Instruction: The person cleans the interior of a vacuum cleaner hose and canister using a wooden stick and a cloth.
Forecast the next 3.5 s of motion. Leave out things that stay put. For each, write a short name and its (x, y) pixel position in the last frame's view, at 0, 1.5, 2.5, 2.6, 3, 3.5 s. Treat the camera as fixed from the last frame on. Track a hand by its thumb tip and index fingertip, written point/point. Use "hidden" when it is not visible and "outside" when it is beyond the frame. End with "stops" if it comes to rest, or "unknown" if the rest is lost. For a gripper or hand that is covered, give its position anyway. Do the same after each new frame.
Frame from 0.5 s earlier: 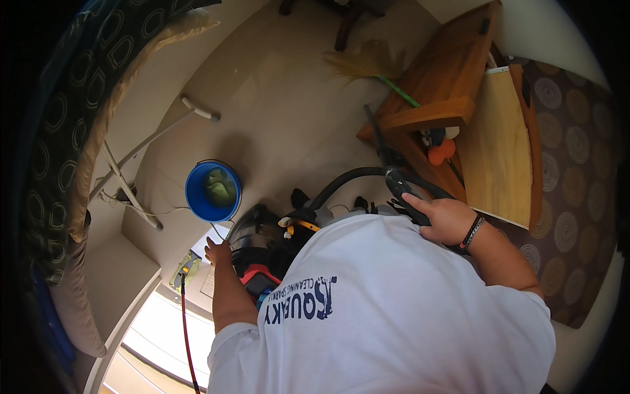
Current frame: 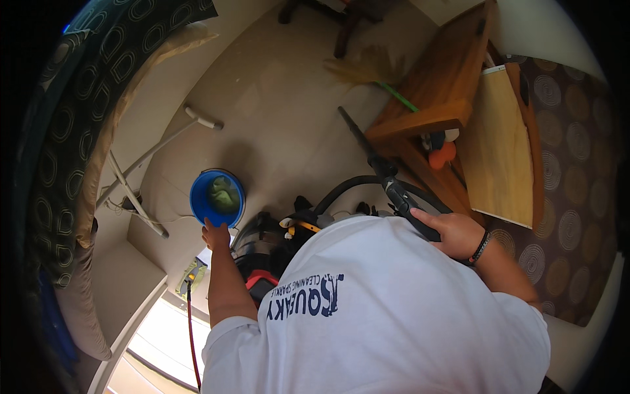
black vacuum hose with crevice nozzle: (393, 187) (366, 74) (337, 38) (331, 31) (304, 35) (293, 4)
left hand: (224, 225)/(206, 217) (222, 243)/(197, 241) (229, 242)/(202, 243) (225, 239)/(198, 238) (204, 209)/(181, 202) (293, 64)/(278, 47)
right hand: (432, 243)/(414, 209) (392, 109)/(381, 77) (359, 63)/(349, 38) (352, 58)/(343, 34) (332, 60)/(322, 34) (317, 37)/(314, 6)

